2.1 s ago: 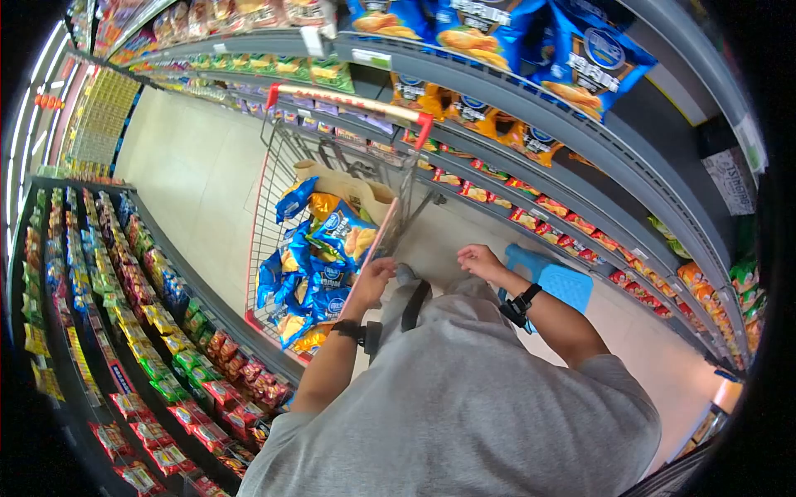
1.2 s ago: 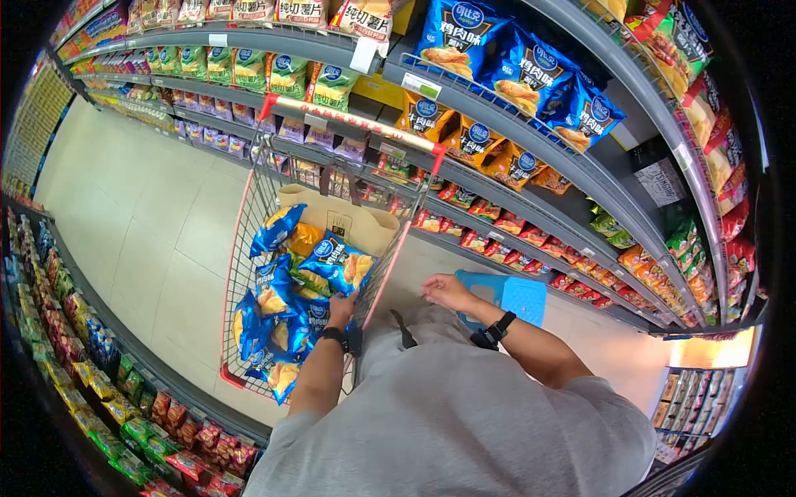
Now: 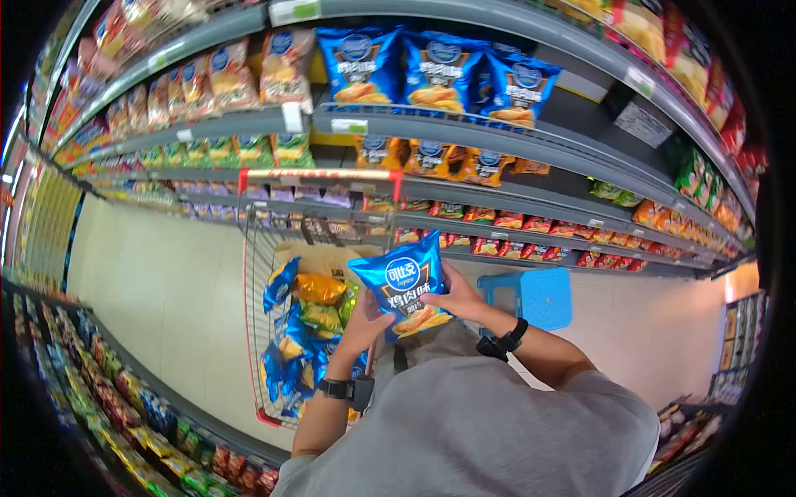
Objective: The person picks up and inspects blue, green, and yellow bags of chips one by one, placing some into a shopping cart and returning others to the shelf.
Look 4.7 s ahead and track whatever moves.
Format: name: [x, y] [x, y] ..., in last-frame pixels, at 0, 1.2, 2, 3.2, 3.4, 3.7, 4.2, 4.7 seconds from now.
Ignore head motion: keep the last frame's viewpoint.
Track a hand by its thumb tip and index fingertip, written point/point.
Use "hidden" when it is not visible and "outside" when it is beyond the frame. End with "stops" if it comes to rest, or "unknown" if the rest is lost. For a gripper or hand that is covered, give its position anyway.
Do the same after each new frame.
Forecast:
blue chicken-flavor chip bag: [405, 287] [518, 221] [537, 223] [565, 208] [564, 210] [561, 210] [548, 204] [501, 185]
left hand: [395, 312]/[376, 279] [534, 218]/[510, 202] [543, 229]/[522, 202] [567, 232]/[571, 222] [568, 232]/[570, 221] [569, 232]/[570, 220] [550, 238]/[550, 223] [508, 210]/[473, 176]
right hand: [422, 298]/[425, 262] [551, 236]/[555, 205] [558, 231]/[549, 214] [589, 198]/[567, 199] [589, 199]/[565, 199] [586, 199]/[564, 200] [573, 192]/[554, 194] [528, 191]/[517, 169]

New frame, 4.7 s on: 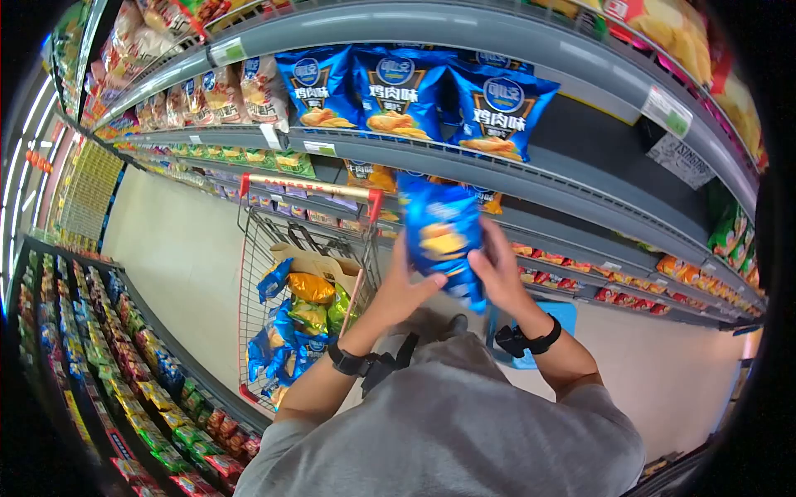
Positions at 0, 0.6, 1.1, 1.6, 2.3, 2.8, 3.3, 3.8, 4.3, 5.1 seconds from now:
blue chicken-flavor chip bag: [443, 240] [360, 165] [319, 90] [299, 89] [319, 90] [325, 87] [326, 89] [316, 86] stops
left hand: [438, 273]/[411, 225] [297, 174]/[321, 158] [268, 78]/[293, 80] [264, 56]/[273, 53] [279, 63]/[272, 51] [282, 53]/[278, 44] [289, 45]/[284, 35] [257, 104]/[257, 91] [141, 395]/[128, 386] [146, 482]/[131, 468]
right hand: [469, 255]/[473, 219] [370, 191]/[389, 135] [317, 119]/[339, 76] [333, 60]/[342, 32] [332, 54]/[335, 40] [331, 61]/[340, 34] [337, 25]/[342, 15] [348, 154]/[350, 145] [489, 234]/[517, 190] [256, 344]/[257, 334]

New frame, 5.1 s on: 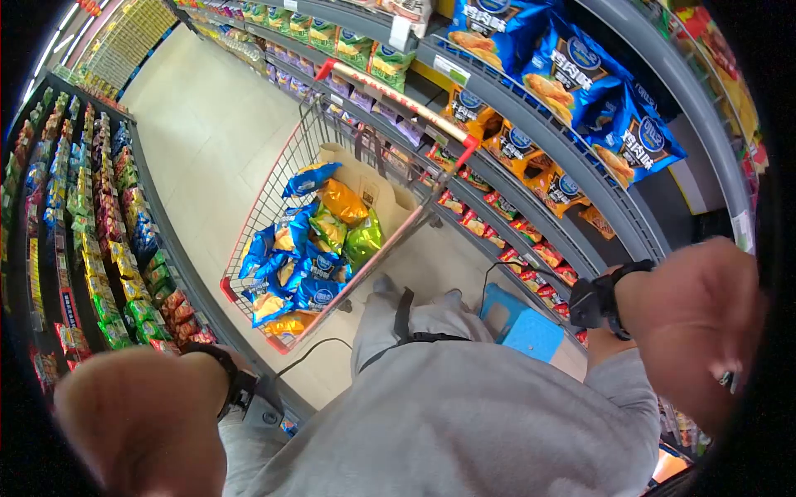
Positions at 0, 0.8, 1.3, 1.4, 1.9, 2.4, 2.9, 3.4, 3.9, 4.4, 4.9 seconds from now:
green cucumber-flavor chip bag: [327, 229] [327, 229] [335, 229] [345, 223] [554, 319] [625, 347] [639, 354] [651, 331] [655, 352] stops
left hand: outside [322, 221]/[320, 214] [315, 217]/[313, 221] [312, 216]/[309, 219] [476, 330]/[478, 328] [606, 337]/[613, 310] [615, 333]/[625, 310] [615, 313]/[612, 292] [618, 339]/[622, 310] [623, 324]/[616, 305] [620, 341]/[628, 320]
right hand: [705, 281]/[707, 271] [439, 305]/[437, 301] [436, 317]/[436, 313] [433, 314]/[432, 311] [565, 329]/[547, 300] [614, 347]/[621, 330] [619, 352]/[625, 339] [621, 347]/[642, 330] [633, 347]/[638, 330] [635, 337]/[626, 326] [638, 339]/[628, 329]

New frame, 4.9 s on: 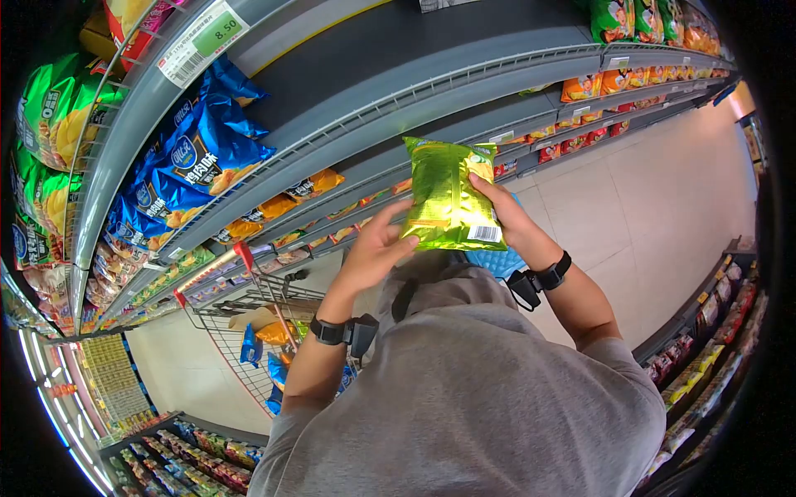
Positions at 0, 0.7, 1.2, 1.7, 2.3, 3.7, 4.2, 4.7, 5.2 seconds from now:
green cucumber-flavor chip bag: [451, 195] [477, 165] [513, 137] [556, 94] [551, 91] [542, 93] stops
left hand: [417, 239]/[412, 202] [480, 192]/[465, 159] [496, 159]/[489, 138] [539, 99]/[531, 89] [538, 108]/[525, 94] [310, 351]/[307, 341] [296, 361]/[295, 356] [290, 335]/[287, 328] [300, 324]/[299, 322]
right hand: [471, 178]/[455, 182] [481, 201]/[490, 170] [514, 168]/[520, 144] [557, 105]/[572, 93] [550, 209]/[549, 205] [346, 281]/[344, 277] [285, 345]/[286, 341] [288, 344]/[292, 340] [300, 343]/[306, 340]

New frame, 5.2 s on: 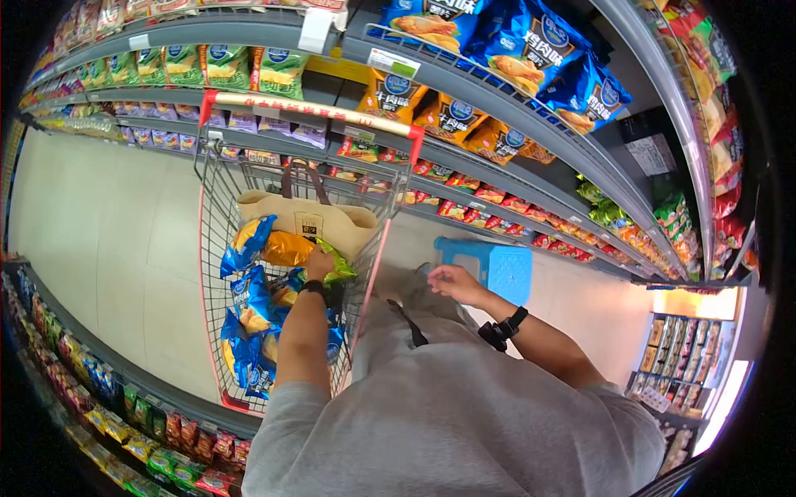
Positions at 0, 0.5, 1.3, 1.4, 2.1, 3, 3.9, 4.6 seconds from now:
yellow beef-flavor chip bag: [287, 248] [286, 251] [425, 271] [460, 266] [539, 242] [545, 226] [548, 218] [540, 225]
left hand: [329, 253]/[324, 249] [320, 260]/[316, 261] [438, 358]/[431, 358] [477, 357]/[471, 353] [560, 266]/[550, 231] [542, 212]/[556, 192] [545, 242]/[535, 204] [527, 238]/[524, 205]
right hand: [432, 282]/[429, 280] [431, 288]/[425, 284] [480, 248]/[426, 254] [501, 252]/[459, 247] [572, 259]/[571, 230] [582, 236]/[561, 220] [577, 213]/[557, 207] [553, 227]/[558, 214]

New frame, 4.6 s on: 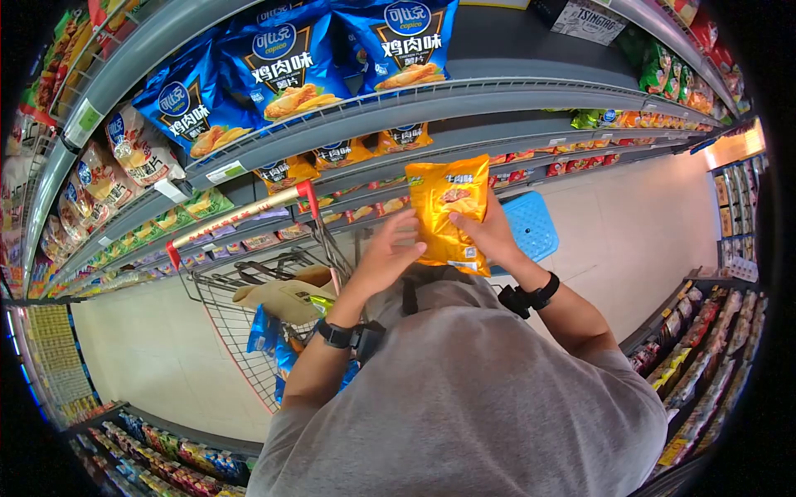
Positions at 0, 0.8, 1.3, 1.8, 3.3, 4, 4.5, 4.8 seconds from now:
yellow beef-flavor chip bag: [450, 214] [481, 194] [480, 130] [466, 135] [465, 133] stops
left hand: [422, 248]/[409, 209] [463, 197]/[458, 175] [391, 127]/[387, 124] [379, 115]/[371, 114] [349, 149]/[350, 159] [355, 153]/[348, 163] [398, 218]/[399, 220] [398, 292]/[399, 291]
right hand: [454, 215]/[463, 191] [506, 181]/[498, 164] [509, 106]/[507, 102] [490, 101]/[491, 96] [521, 145]/[516, 146] [476, 116]/[475, 112] [477, 127]/[474, 123] [490, 134]/[488, 132]

